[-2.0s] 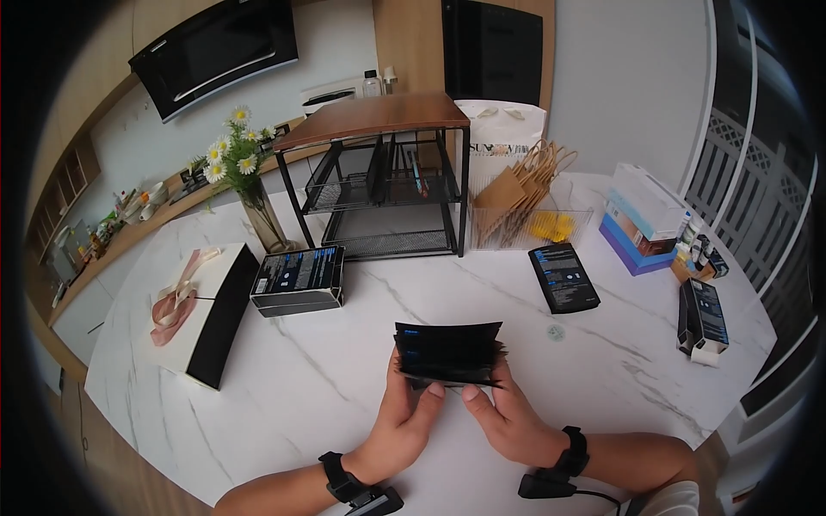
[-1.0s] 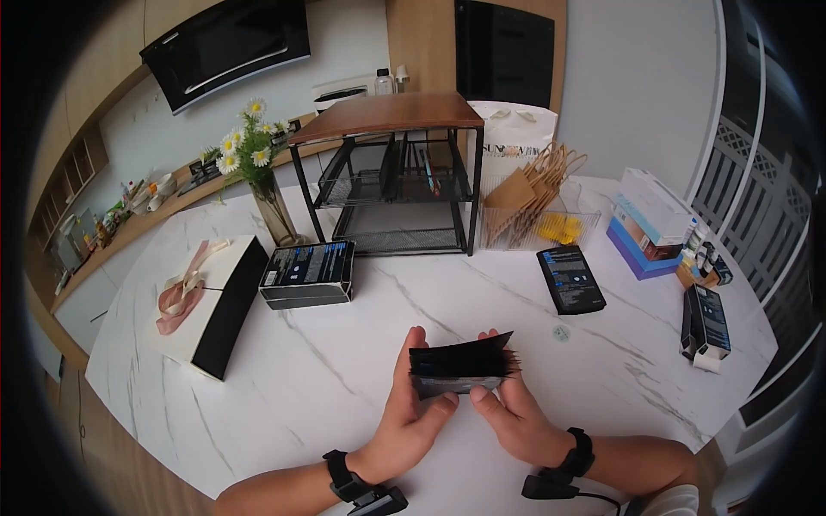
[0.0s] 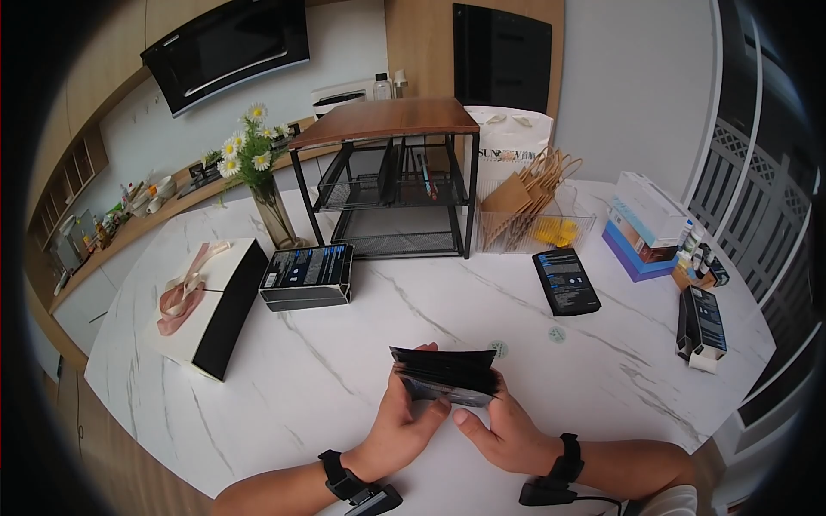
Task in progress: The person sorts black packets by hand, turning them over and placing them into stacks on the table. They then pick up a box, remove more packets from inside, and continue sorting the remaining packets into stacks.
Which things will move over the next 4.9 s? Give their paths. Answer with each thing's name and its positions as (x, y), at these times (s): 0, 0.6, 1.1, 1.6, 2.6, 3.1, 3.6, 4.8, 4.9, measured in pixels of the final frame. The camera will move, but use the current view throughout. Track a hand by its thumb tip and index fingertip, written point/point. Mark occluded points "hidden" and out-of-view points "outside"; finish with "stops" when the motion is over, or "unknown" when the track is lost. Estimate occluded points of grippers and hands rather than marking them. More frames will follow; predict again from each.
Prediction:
stack of black packets: (445, 374) (463, 383) (447, 363) (457, 375) (478, 406) (491, 413) (499, 401) (454, 381) (456, 374)
left hand: (446, 402)/(429, 352) (451, 416)/(450, 368) (438, 404)/(425, 356) (446, 404)/(436, 371) (473, 451)/(457, 365) (486, 459)/(457, 369) (456, 447)/(462, 363) (396, 388)/(382, 322) (397, 382)/(375, 328)
right hand: (458, 415)/(467, 363) (468, 410)/(474, 358) (472, 403)/(484, 346) (476, 404)/(485, 359) (464, 428)/(470, 364) (470, 427)/(455, 378) (459, 425)/(461, 373) (490, 395)/(468, 363) (490, 390)/(469, 357)

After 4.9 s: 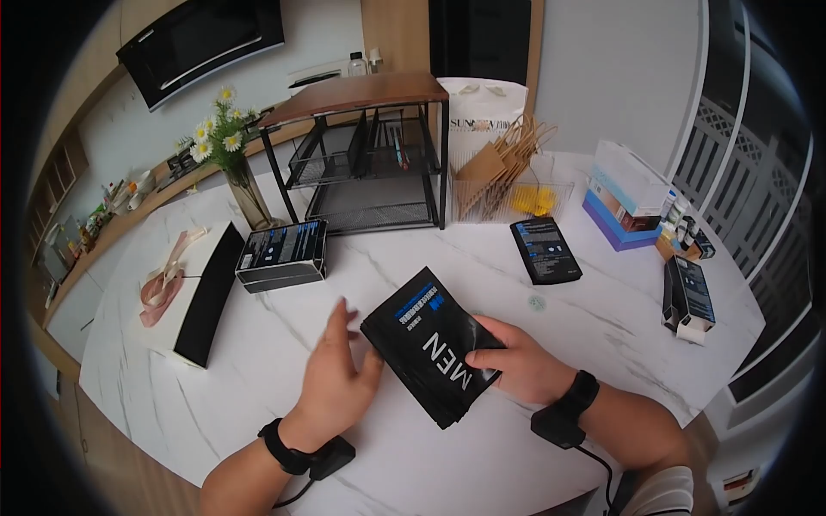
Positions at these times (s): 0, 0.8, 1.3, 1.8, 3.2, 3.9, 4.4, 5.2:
stack of black packets: (432, 346) (434, 363) (429, 361) (427, 363) (442, 361) (433, 363) (435, 370) (425, 370)
left hand: (372, 356)/(347, 301) (398, 376)/(423, 349) (432, 383)/(436, 364) (428, 401)/(418, 357) (429, 397)/(421, 355) (430, 393)/(429, 359) (451, 414)/(440, 360) (426, 394)/(418, 364)
right hand: (468, 361)/(445, 327) (477, 372)/(460, 336) (461, 368)/(469, 313) (450, 391)/(464, 324) (446, 393)/(445, 357) (456, 370)/(432, 356) (463, 376)/(428, 362) (439, 403)/(430, 368)

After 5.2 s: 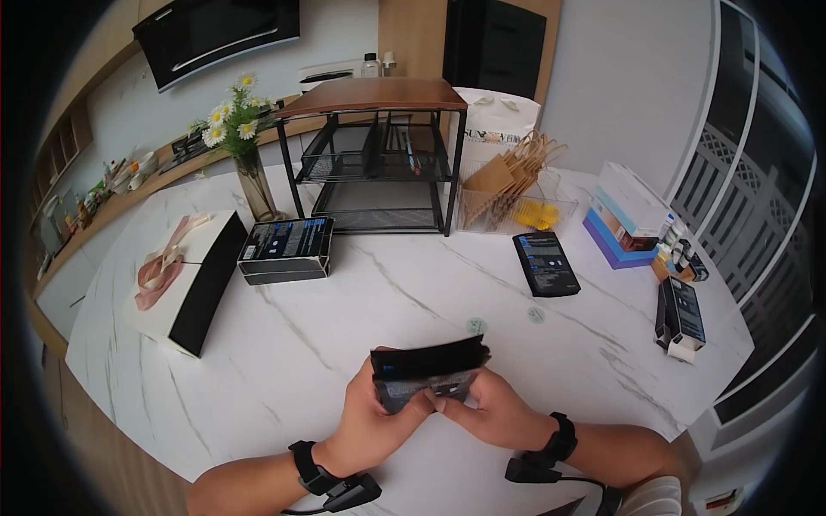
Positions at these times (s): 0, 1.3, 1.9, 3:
stack of black packets: (429, 373) (425, 370) (438, 396) (431, 358)
left hand: (430, 396)/(424, 366) (427, 379)/(428, 358) (433, 404)/(444, 382) (398, 357)/(387, 321)
right hand: (439, 405)/(431, 371) (448, 401)/(432, 365) (452, 403)/(427, 388) (462, 386)/(463, 370)

